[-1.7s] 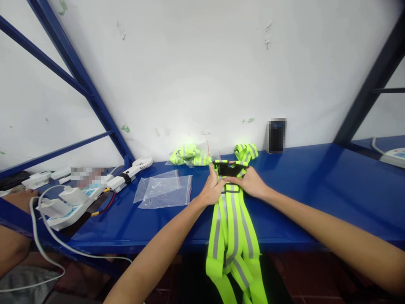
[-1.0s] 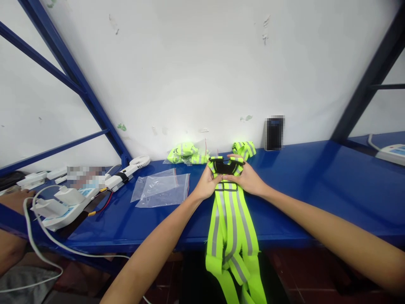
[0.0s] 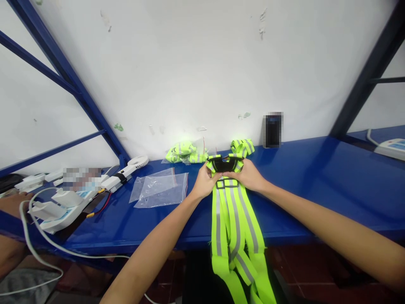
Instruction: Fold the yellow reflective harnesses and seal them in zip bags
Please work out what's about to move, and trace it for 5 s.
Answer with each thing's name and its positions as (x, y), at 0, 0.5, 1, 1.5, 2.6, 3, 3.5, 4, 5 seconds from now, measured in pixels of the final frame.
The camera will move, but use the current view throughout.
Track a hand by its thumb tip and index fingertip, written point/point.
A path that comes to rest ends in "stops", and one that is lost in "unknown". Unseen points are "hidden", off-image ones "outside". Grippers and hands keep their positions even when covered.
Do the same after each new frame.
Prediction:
yellow reflective harness: (234, 220) (235, 219) (232, 220) (233, 219) (236, 218) (237, 218) (234, 219) (235, 220) (233, 202)
left hand: (226, 173)/(221, 163) (224, 169)/(221, 163) (220, 168)/(215, 163) (223, 171)/(216, 158) (227, 176)/(216, 160) (227, 176)/(214, 158) (226, 178)/(219, 163) unknown
right hand: (223, 173)/(222, 159) (222, 172)/(223, 161) (228, 161)/(220, 162) (227, 173)/(223, 161) (228, 169)/(225, 158) (228, 169)/(225, 162) (227, 170)/(222, 157) (230, 168)/(222, 162) (225, 175)/(223, 158)

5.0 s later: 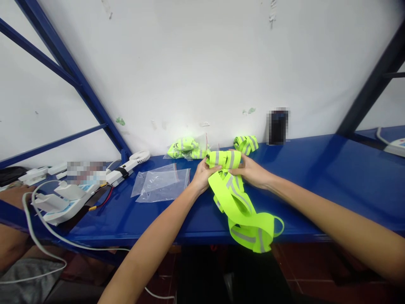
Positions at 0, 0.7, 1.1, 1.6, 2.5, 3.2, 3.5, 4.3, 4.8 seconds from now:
yellow reflective harness: (235, 198) (234, 197) (231, 183) (231, 181) (224, 179) (228, 173) (226, 174) (225, 170) (232, 157)
left hand: (224, 168)/(218, 158) (216, 169)/(219, 161) (211, 164)/(210, 147) (222, 163)/(220, 156) (231, 169)/(228, 160) (227, 168)/(220, 156) (225, 171)/(219, 157) (226, 171)/(228, 167) (218, 160)/(226, 154)
right hand: (228, 171)/(226, 154) (231, 167)/(222, 160) (231, 168)/(226, 153) (231, 161)/(228, 149) (229, 166)/(227, 151) (231, 169)/(232, 144) (230, 169)/(222, 152) (238, 168)/(222, 158) (246, 156)/(235, 143)

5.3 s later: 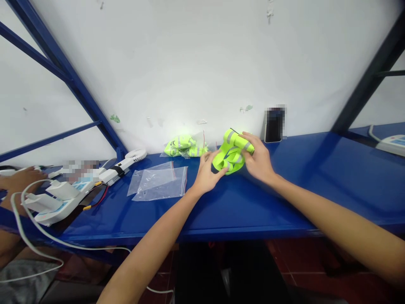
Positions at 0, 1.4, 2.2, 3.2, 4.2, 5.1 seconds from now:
yellow reflective harness: (233, 151) (223, 168) (219, 173) (224, 172) (230, 158) (237, 158)
left hand: (228, 169)/(220, 153) (214, 179)/(223, 164) (213, 161)/(218, 154) (215, 161)/(215, 163) (230, 168)/(219, 153) (235, 173)/(227, 148)
right hand: (246, 151)/(239, 136) (232, 173)/(221, 165) (225, 182)/(219, 161) (220, 162)/(217, 160) (240, 145)/(235, 147) (246, 145)/(239, 149)

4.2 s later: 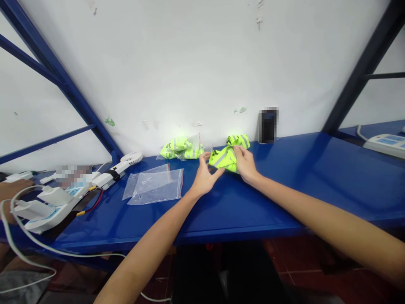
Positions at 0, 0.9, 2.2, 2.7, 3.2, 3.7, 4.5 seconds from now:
yellow reflective harness: (225, 160) (232, 159) (225, 167) (227, 167) (228, 165) (224, 167) (222, 171)
clear zip bag: (157, 187) (157, 187) (157, 187) (157, 187) (158, 187) (200, 178) (190, 166)
left hand: (225, 170)/(214, 154) (230, 174)/(222, 150) (221, 170)/(218, 158) (223, 171)/(220, 156) (184, 176)/(176, 178) (214, 171)/(215, 173) (203, 158)/(202, 168)
right hand: (235, 146)/(230, 148) (240, 146)/(234, 150) (225, 157)/(223, 155) (227, 153)/(226, 154) (228, 152)/(228, 155) (226, 151)/(225, 157) (224, 156)/(223, 159)

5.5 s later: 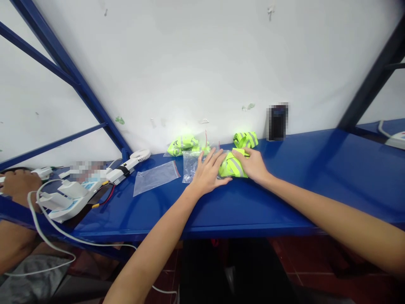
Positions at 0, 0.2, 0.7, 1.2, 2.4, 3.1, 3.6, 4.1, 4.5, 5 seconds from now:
yellow reflective harness: (232, 165) (232, 165) (231, 166) (233, 167) (232, 169) (231, 171) (229, 170) (226, 171) (225, 170) (223, 168)
clear zip bag: (201, 167) (201, 167) (201, 170) (203, 168) (210, 171) (213, 168) (219, 170) stops
left hand: (230, 178)/(227, 155) (234, 178)/(229, 153) (229, 177)/(228, 148) (234, 178)/(236, 152) (243, 181)/(241, 152) (238, 187)/(236, 154) (240, 184)/(241, 157) (242, 186)/(244, 154) (233, 189)/(228, 153) (238, 183)/(230, 156)
right hand: (233, 151)/(234, 154) (233, 151)/(234, 151) (234, 151)/(236, 161) (237, 151)/(235, 158) (242, 147)/(234, 151) (232, 173)/(221, 159) (225, 175)/(219, 161) (225, 175)/(217, 160) (225, 175)/(222, 154) (223, 172)/(224, 153)

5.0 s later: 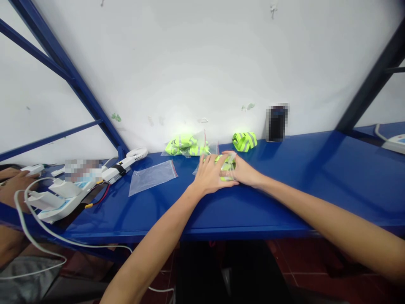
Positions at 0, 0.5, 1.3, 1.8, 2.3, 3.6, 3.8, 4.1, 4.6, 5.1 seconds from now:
yellow reflective harness: (221, 168) (218, 169) (215, 171) (224, 187) (227, 193) stops
clear zip bag: (217, 168) (217, 169) (216, 170) (223, 188) (226, 195) stops
left hand: (236, 184)/(228, 156) (238, 182)/(232, 156) (218, 160)/(210, 156) (222, 169)/(218, 170) (220, 163)/(221, 164) (215, 171)/(223, 170) (216, 171)/(216, 168) (219, 172)/(216, 167) (221, 166)/(218, 163) (217, 163)/(216, 168)
right hand: (221, 173)/(222, 153) (223, 165)/(224, 166) (229, 158)/(228, 157) (231, 167)/(229, 165) (227, 168)/(227, 171) (226, 168)/(225, 169) (227, 166)/(226, 168) (225, 167)/(222, 165) (225, 169)/(225, 173) (225, 170)/(226, 171)

